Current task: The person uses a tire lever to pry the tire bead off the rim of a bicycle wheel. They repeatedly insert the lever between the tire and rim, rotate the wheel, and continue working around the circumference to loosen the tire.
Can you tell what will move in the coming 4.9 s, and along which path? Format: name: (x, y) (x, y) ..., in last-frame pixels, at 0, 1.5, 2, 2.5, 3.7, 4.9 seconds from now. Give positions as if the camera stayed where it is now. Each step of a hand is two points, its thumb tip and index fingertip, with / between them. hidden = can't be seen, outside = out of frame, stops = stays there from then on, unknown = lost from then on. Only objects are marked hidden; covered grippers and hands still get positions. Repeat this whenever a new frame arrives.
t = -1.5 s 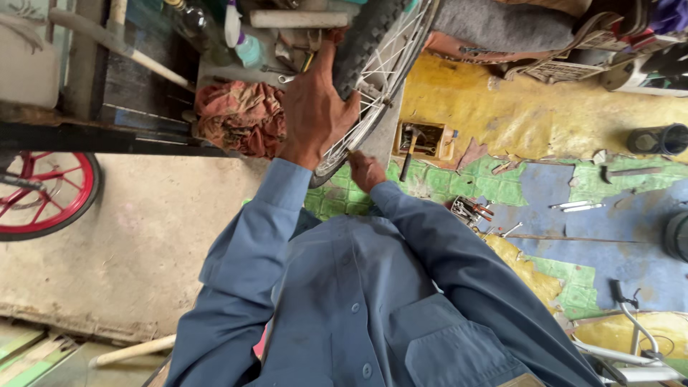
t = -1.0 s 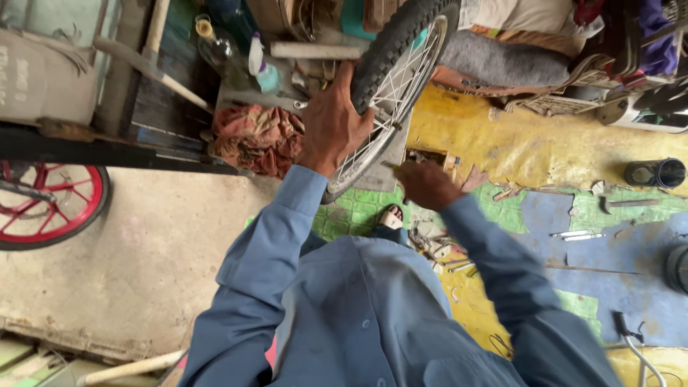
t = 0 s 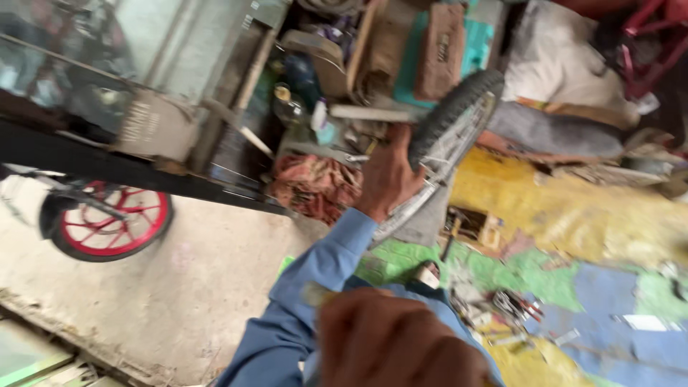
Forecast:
spoked bicycle wheel with black knobby tire: (432, 156) (443, 147) (437, 146) (433, 146) (457, 149) (457, 144)
yellow-handled tire lever: (318, 297) (385, 225) (393, 224) (401, 229) hidden hidden
left hand: (423, 168)/(407, 124) (417, 162)/(409, 129) (413, 163)/(400, 124) (402, 165)/(387, 126) (426, 187)/(414, 145) (427, 183)/(414, 143)
right hand: (402, 293)/(403, 309) (382, 223)/(387, 230) (388, 221)/(391, 225) (388, 224)/(390, 228) (397, 224)/(397, 228) (394, 220)/(394, 221)

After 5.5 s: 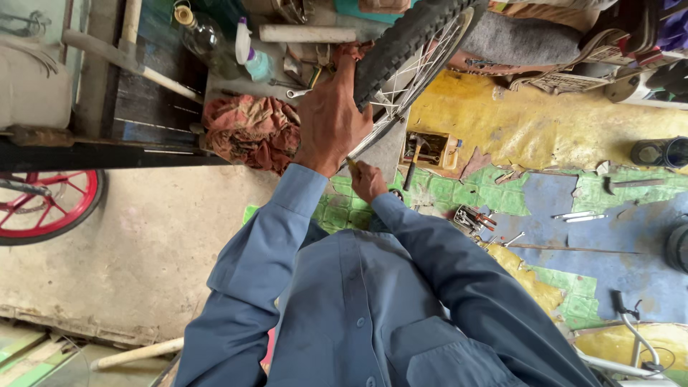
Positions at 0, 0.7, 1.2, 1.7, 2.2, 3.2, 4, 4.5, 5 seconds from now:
spoked bicycle wheel with black knobby tire: (396, 73) (398, 66) (418, 61) (394, 81) (384, 79) (382, 76) (383, 76) (385, 74) (414, 98)
yellow-handled tire lever: (354, 167) (350, 167) (353, 166) (352, 164) (355, 165) (351, 173) (348, 171) (348, 172) (433, 197)
left hand: (370, 103)/(353, 62) (377, 69)/(364, 25) (397, 72)/(389, 34) (373, 86)/(355, 45) (361, 79)/(345, 46) (358, 79)/(340, 48) (358, 81)/(341, 51) (358, 82)/(340, 49) (385, 153)/(369, 115)
right hand: (347, 161)/(353, 167) (345, 162)/(352, 169) (347, 161)/(353, 168) (348, 162)/(352, 165) (350, 162)/(354, 166) (349, 169)/(353, 173) (348, 166)/(353, 171) (347, 169)/(351, 174) (436, 190)/(445, 189)

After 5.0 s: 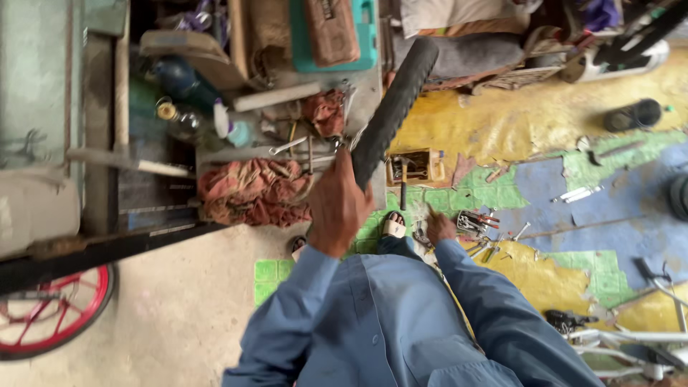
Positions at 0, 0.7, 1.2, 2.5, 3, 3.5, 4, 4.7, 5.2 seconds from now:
spoked bicycle wheel with black knobby tire: (384, 129) (371, 120) (362, 122) (365, 120) (366, 119) (370, 115) stops
yellow-handled tire lever: (430, 211) (449, 245) (343, 208) (348, 197) (347, 197) (353, 198) stops
left hand: (371, 183)/(348, 153) (349, 171)/(328, 142) (343, 131)/(318, 94) (350, 142)/(324, 104) (352, 141)/(324, 103) (360, 146)/(329, 105) (359, 146)/(330, 109) (355, 144)/(329, 111) (362, 149)/(335, 115)
right hand: (431, 203)/(438, 200) (440, 244)/(439, 240) (338, 206)/(344, 208) (341, 197)/(344, 199) (339, 195)/(341, 197) (339, 199)/(338, 200) (341, 202)/(342, 202) (342, 193)/(342, 195) (342, 197)/(343, 195)

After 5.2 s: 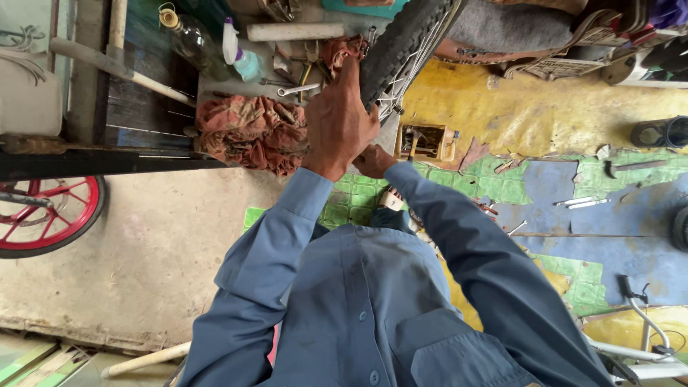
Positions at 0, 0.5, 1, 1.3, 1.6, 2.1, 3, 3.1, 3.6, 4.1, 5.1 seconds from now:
spoked bicycle wheel with black knobby tire: (396, 67) (381, 71) (377, 73) (371, 74) (375, 73) (374, 74) (365, 78) (369, 78) (402, 71) (405, 62) (406, 60)
left hand: (376, 107)/(354, 61) (363, 94)/(342, 39) (356, 87)/(338, 45) (347, 82)/(325, 46) (354, 87)/(334, 52) (353, 88)/(328, 46) (343, 80)/(324, 48) (347, 81)/(329, 49) (383, 114)/(360, 69) (384, 113)/(362, 67) (385, 114)/(366, 68)
right hand: (345, 157)/(347, 156) (339, 158)/(345, 166) (349, 156)/(355, 162) (352, 159)/(356, 163) (351, 158)/(354, 161) (348, 156)/(350, 159) (339, 154)/(350, 162) (335, 156)/(343, 160) (345, 156)/(337, 145) (351, 163)/(344, 151) (343, 151)/(335, 130)

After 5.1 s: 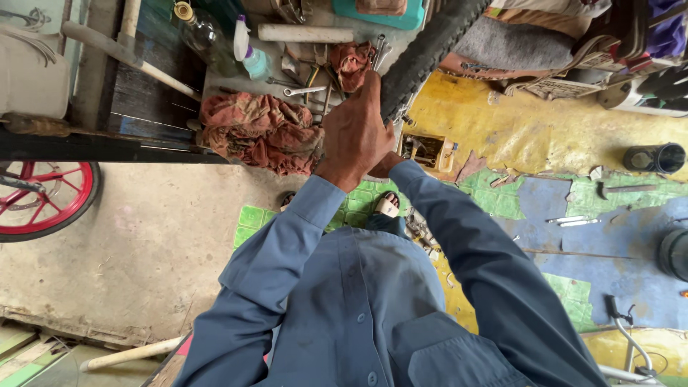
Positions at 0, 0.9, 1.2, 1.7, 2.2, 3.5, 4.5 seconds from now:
spoked bicycle wheel with black knobby tire: (414, 69) (411, 68) (410, 70) (402, 74) (382, 77) (388, 73) (407, 77)
left hand: (389, 121)/(374, 75) (387, 119)/(368, 63) (388, 115)/(370, 72) (376, 110)/(357, 62) (357, 86)/(340, 51) (364, 95)/(346, 49) (384, 117)/(369, 74)
right hand: (344, 155)/(337, 134) (338, 164)/(334, 142) (346, 161)/(339, 151) (354, 163)/(359, 165) (354, 156)/(357, 162) (351, 153)/(356, 157) (348, 149)/(348, 129)

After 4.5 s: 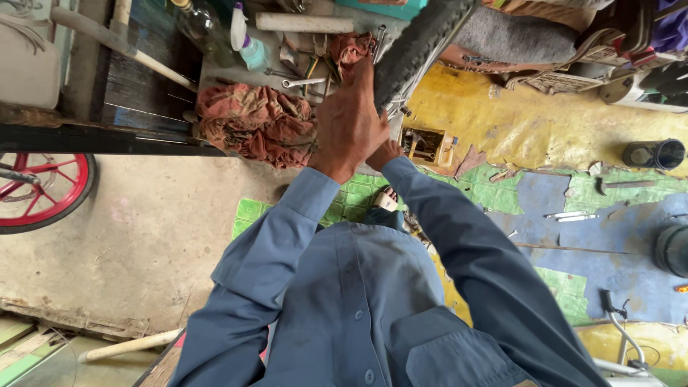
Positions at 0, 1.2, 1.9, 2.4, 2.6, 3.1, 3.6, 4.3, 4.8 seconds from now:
spoked bicycle wheel with black knobby tire: (409, 69) (412, 64) (417, 67) (409, 70) (401, 69) (383, 69) (390, 67) (409, 65) (408, 63)
yellow-handled tire lever: hidden (380, 149) (378, 152) (377, 154) (363, 153) (355, 159) (358, 150) hidden hidden
left hand: (384, 109)/(370, 65) (391, 104)/(371, 65) (392, 110)/(384, 76) (389, 109)/(372, 62) (375, 100)/(356, 49) (361, 79)/(345, 40) (366, 91)/(348, 35) (386, 108)/(369, 65) (386, 106)/(365, 50)
right hand: (347, 142)/(347, 122) (364, 149)/(365, 140) (368, 156)/(370, 149) (362, 153)/(363, 149) (358, 152)/(362, 150) (356, 156)/(357, 155) (359, 144)/(359, 143) (344, 143)/(342, 118) (362, 148)/(364, 132)

